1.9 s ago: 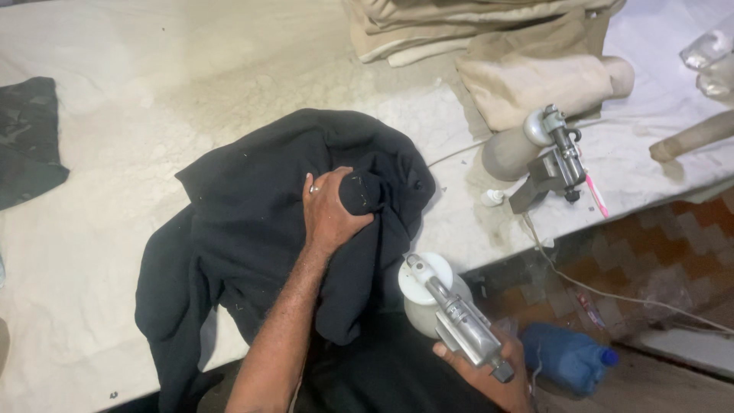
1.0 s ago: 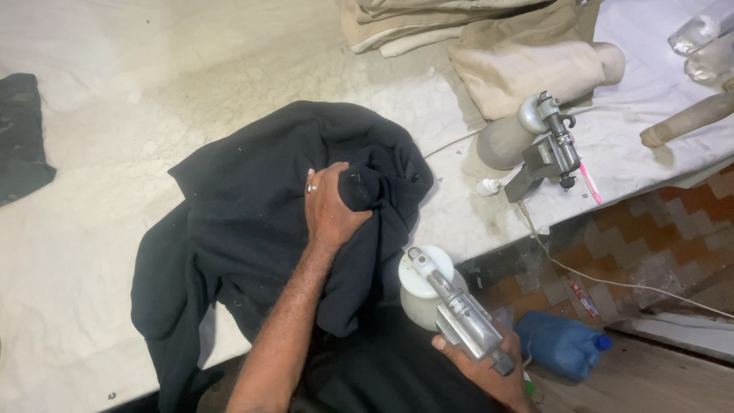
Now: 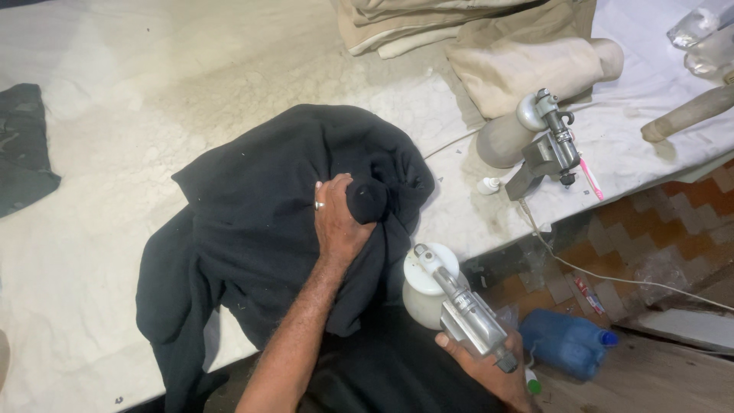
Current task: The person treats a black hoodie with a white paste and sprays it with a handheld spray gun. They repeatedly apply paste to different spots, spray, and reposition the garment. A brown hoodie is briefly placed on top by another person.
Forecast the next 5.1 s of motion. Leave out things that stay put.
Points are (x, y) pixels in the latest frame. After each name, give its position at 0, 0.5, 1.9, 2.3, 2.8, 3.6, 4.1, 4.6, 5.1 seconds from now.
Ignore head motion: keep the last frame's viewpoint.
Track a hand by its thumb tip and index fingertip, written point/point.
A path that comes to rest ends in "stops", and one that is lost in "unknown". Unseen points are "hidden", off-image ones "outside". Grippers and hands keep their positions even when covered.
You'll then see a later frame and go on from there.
black hoodie: (291, 220) (292, 221) (290, 222) (289, 225) (295, 223) (294, 225) (299, 225) (307, 224) (292, 225)
metal spray gun with white bottle: (454, 302) (450, 301) (481, 219) (442, 114) (434, 113) stops
left hand: (373, 213)/(350, 178) (372, 214)/(350, 180) (365, 196)/(316, 140) (362, 165)/(317, 133) (314, 170)/(310, 152) (351, 152)/(333, 156) (351, 167)/(334, 172) (371, 180)/(343, 194) (345, 173)/(341, 166)
right hand: (439, 339)/(453, 321) (437, 340)/(453, 320) (466, 253)/(478, 265) (423, 126)/(442, 121) (424, 165)/(447, 144) (423, 192)/(427, 186) (426, 192)/(435, 193) (434, 198)/(439, 197) (434, 194)/(440, 192)

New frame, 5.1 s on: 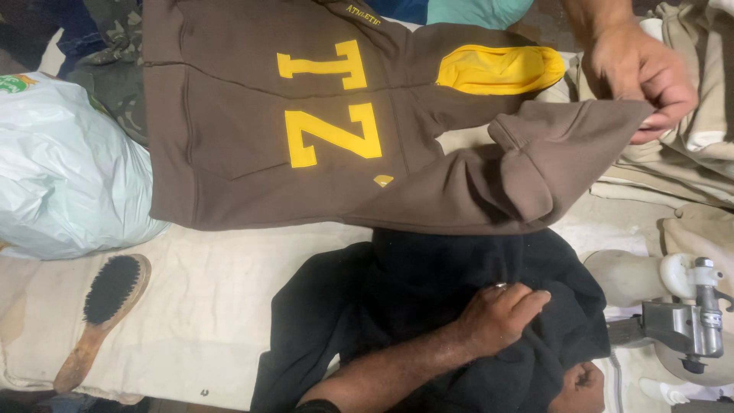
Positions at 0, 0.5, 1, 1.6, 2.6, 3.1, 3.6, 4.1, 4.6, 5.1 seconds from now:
left hand: (538, 304)/(538, 295) (550, 340)/(530, 312) (545, 316)/(519, 306) (513, 281)/(505, 261) (441, 275)/(426, 249) (439, 275)/(426, 248) (438, 274)/(425, 248) (436, 271)/(424, 246) stops

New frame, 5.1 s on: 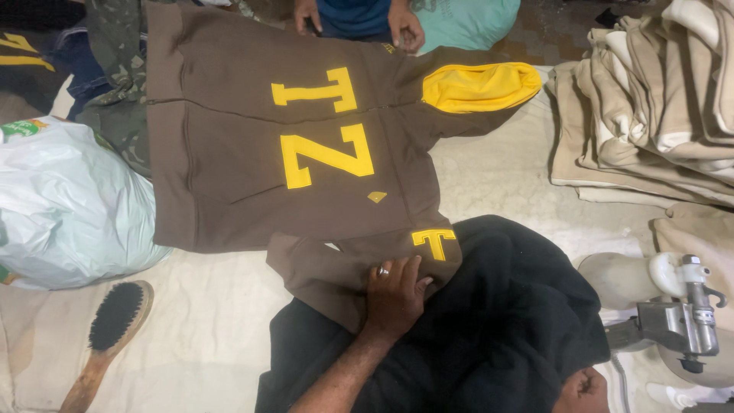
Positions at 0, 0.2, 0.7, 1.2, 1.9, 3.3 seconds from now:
brown hoodie with yellow letters: (318, 128) (316, 128) (318, 129) (321, 129) (312, 135) (307, 142)
right hand: (586, 354)/(589, 355) (588, 355)/(590, 356) (586, 362)/(585, 362) (584, 364)/(587, 363) (585, 362)/(588, 361) (598, 345)/(600, 345)

